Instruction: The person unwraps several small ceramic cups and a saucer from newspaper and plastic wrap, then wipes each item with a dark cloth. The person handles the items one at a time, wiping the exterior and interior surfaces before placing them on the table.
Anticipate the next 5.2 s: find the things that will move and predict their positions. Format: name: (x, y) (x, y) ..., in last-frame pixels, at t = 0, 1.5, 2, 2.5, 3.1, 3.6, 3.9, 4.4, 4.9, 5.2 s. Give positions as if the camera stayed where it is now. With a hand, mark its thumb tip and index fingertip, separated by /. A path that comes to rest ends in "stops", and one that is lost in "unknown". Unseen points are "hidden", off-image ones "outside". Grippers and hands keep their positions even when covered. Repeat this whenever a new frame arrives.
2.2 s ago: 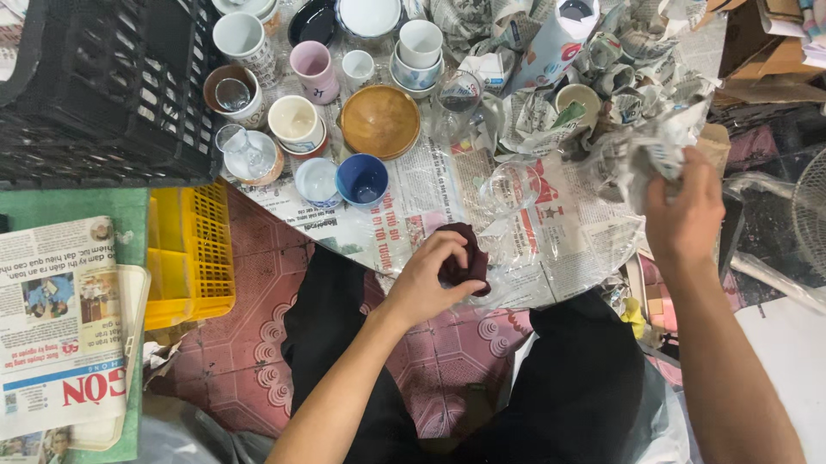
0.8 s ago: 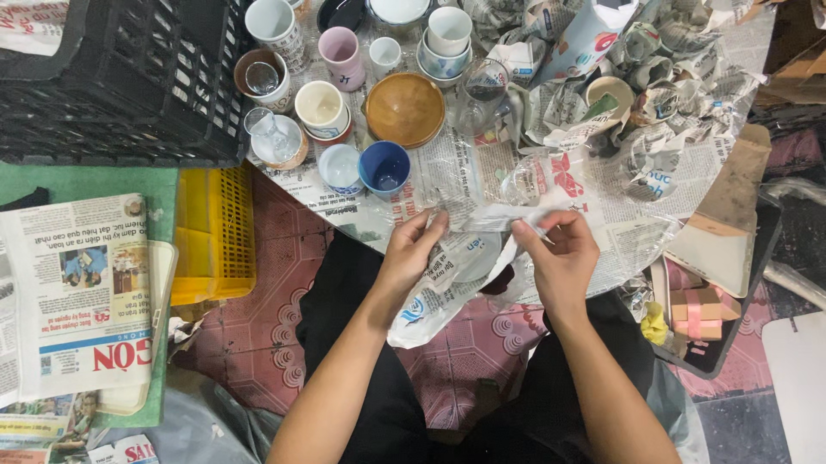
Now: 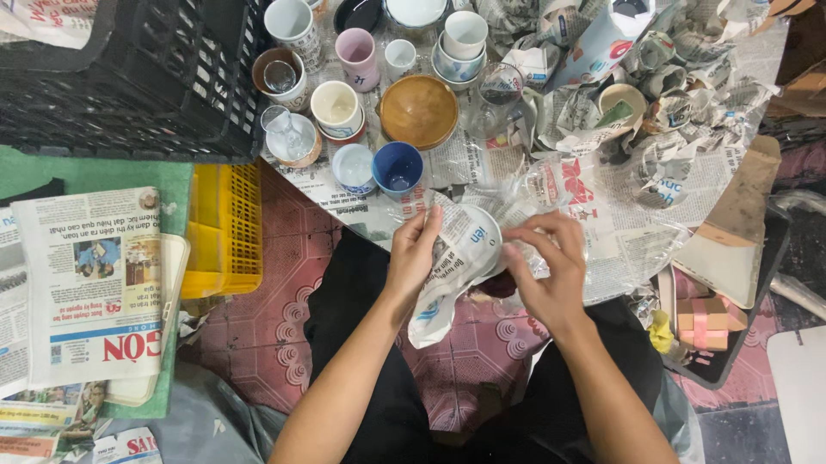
dark maroon cloth: (497, 284) (497, 284) (497, 284) (497, 284) (497, 284) (494, 251) (531, 247) (476, 229) (457, 240) (457, 253)
small white saucer: (483, 232) (481, 234) (477, 230) (478, 223) (470, 232) (442, 216) (449, 230) (451, 239) (474, 221) (454, 226)
crumpled newspaper wrapping sheet: (449, 264) hidden (91, 47) (80, 44) stops
right hand: (510, 247)/(513, 233) (505, 231)/(501, 237) (501, 226)/(498, 233) (503, 223)/(496, 231) (499, 232)/(492, 233) (504, 270)/(495, 239) (549, 247)/(574, 218) (470, 255)/(487, 215) (468, 276)/(464, 242) (457, 291)/(454, 261)

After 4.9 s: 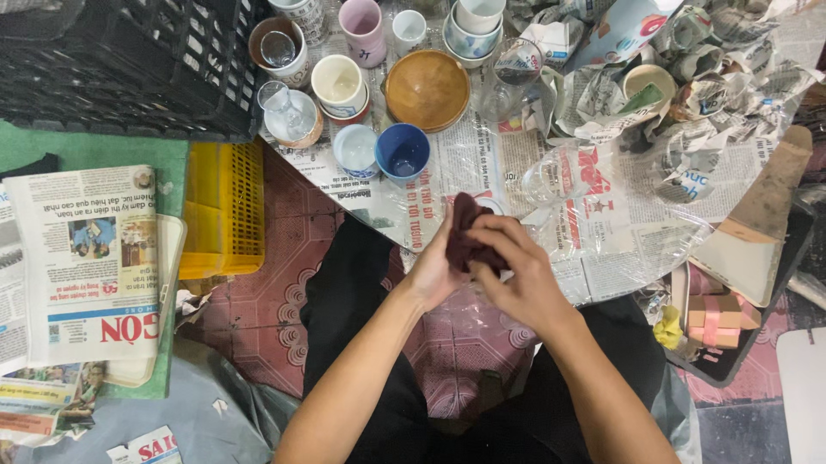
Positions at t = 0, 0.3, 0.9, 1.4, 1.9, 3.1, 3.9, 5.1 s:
dark maroon cloth: (467, 235) (467, 248) (506, 227) (504, 234) (491, 241) (496, 235) (504, 232) (514, 233)
small white saucer: (483, 211) (462, 217) (477, 245) (477, 245) (476, 220) (461, 227) (474, 246) (492, 194)
left hand: (445, 208)/(488, 214) (436, 198)/(478, 184) (469, 223)/(491, 202) (473, 225)/(494, 202) (451, 206)/(487, 197) (431, 197)/(470, 190) (467, 214)/(488, 203) (499, 204)/(494, 198)
right hand: (475, 269)/(472, 234) (463, 284)/(461, 254) (505, 236)/(514, 214) (492, 240)/(503, 217) (476, 288)/(460, 263) (479, 273)/(488, 246) (500, 240)/(513, 202) (535, 186)/(529, 179)

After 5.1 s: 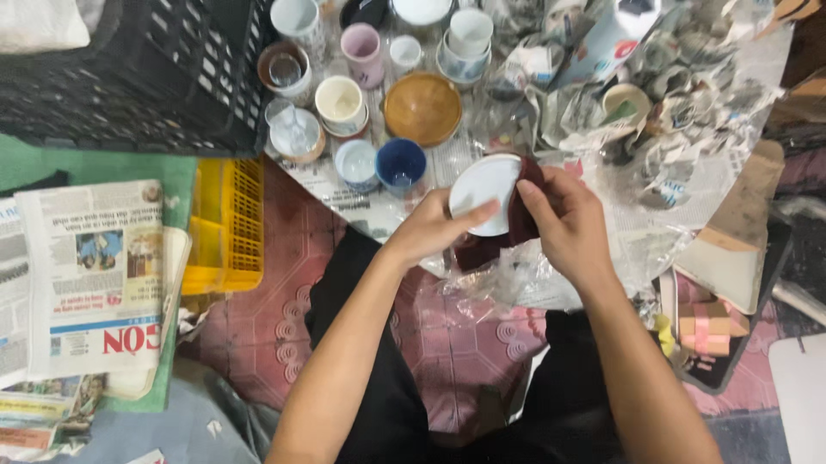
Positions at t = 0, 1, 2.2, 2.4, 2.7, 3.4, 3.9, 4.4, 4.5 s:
dark maroon cloth: (506, 229) (461, 242) (468, 214) (463, 212) (460, 194) (458, 205) (464, 218) (469, 210) (467, 206)
small white saucer: (485, 195) (505, 198) (515, 177) (504, 181) (500, 190) (488, 199) (492, 228) (491, 185) (495, 187)
left hand: (491, 203)/(487, 199) (467, 198)/(473, 186) (468, 200)/(479, 191) (463, 191)/(469, 179) (459, 196)/(457, 167) (451, 192)/(455, 170) (462, 213)/(467, 188) (458, 194)/(459, 169) (459, 195)/(460, 169)
right hand: (526, 186)/(520, 180) (516, 196)/(520, 179) (525, 189)/(530, 166) (514, 194)/(537, 160) (512, 201)/(531, 162) (508, 220)/(519, 209) (512, 225)/(523, 224) (512, 213)/(521, 196) (516, 203)/(521, 193)

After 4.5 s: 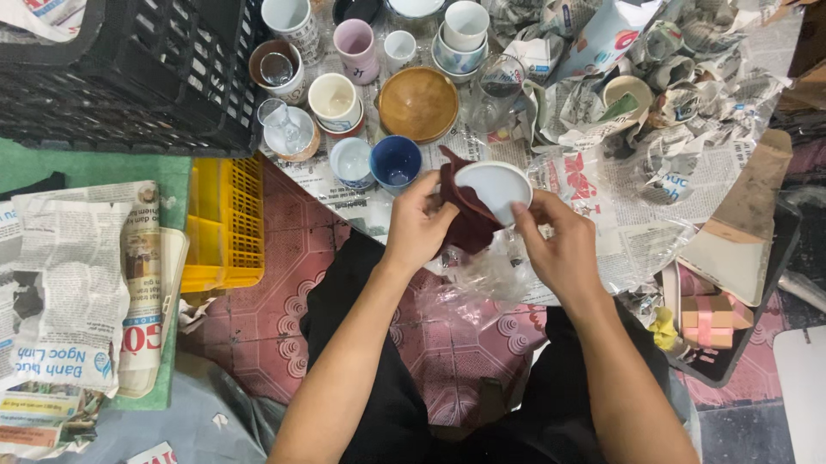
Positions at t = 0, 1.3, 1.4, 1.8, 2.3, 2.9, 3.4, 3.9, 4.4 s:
dark maroon cloth: (466, 211) (472, 219) (465, 208) (462, 207) (464, 194) (470, 211) stops
small white saucer: (494, 192) (496, 207) (498, 189) (489, 181) (499, 185) (526, 133) (424, 90) (434, 104) (432, 105)
right hand: (515, 208)/(520, 198) (508, 215)/(512, 201) (510, 202)/(511, 196) (496, 204)/(502, 189) (496, 211)/(494, 206) (550, 153)/(553, 147) (449, 85)/(451, 95) (455, 103)/(469, 99) (486, 104)/(490, 100)

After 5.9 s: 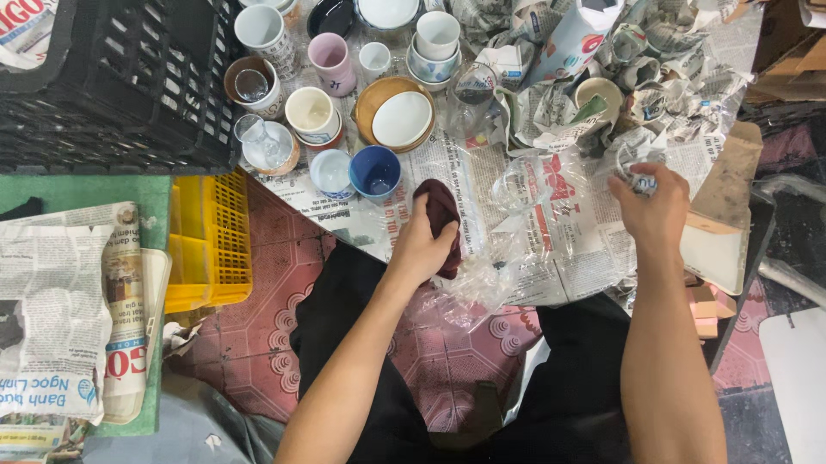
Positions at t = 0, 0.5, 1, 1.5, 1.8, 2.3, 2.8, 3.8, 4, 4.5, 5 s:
dark maroon cloth: (440, 219) (413, 195) stops
crumpled newspaper wrapping sheet: (639, 165) (622, 157) (460, 210) (448, 207) (445, 214) (450, 222) (461, 218) (500, 235) (488, 217) (434, 241) (416, 200)
left hand: (452, 222)/(431, 194) (462, 215)/(449, 176) (445, 208)/(444, 174) (416, 192)/(426, 175) (412, 191)/(419, 172) (430, 203)/(438, 182) (416, 198)/(432, 186) (433, 219)/(448, 203) (429, 211)/(439, 194) (437, 261)/(437, 191) (403, 203)/(408, 188)
right hand: (617, 184)/(638, 172) (601, 202)/(615, 191) (464, 252)/(473, 216) (473, 233)/(477, 223) (427, 284)/(419, 273) (466, 258)/(464, 234) (515, 222)/(518, 211) (530, 199)/(558, 171) (499, 232)/(527, 192) (447, 265)/(471, 199) (451, 261)/(479, 197)

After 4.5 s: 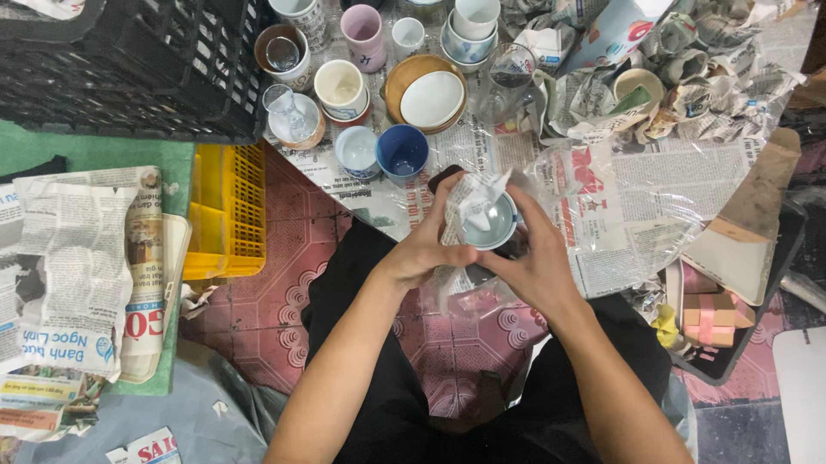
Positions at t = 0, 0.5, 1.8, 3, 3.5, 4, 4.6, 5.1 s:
dark maroon cloth: (444, 178) (444, 178) (444, 178) (444, 178) (444, 178) (458, 250) (546, 204) (493, 204)
crumpled newspaper wrapping sheet: (465, 226) (446, 183) (371, 209) hidden (18, 0) stops
white cup with blue stripes: (488, 219) (496, 213) (502, 192) (501, 197) (489, 199) (458, 188) (463, 206) (460, 209)
left hand: (468, 247)/(469, 175) (433, 185)/(438, 171) (321, 184)/(305, 156) unknown
right hand: (474, 252)/(506, 186) (479, 248)/(514, 184) (476, 220)/(515, 180) (475, 226)/(512, 179) (475, 236)/(506, 177) (472, 258)/(469, 239) (603, 165)/(576, 162) (493, 261)/(474, 214)

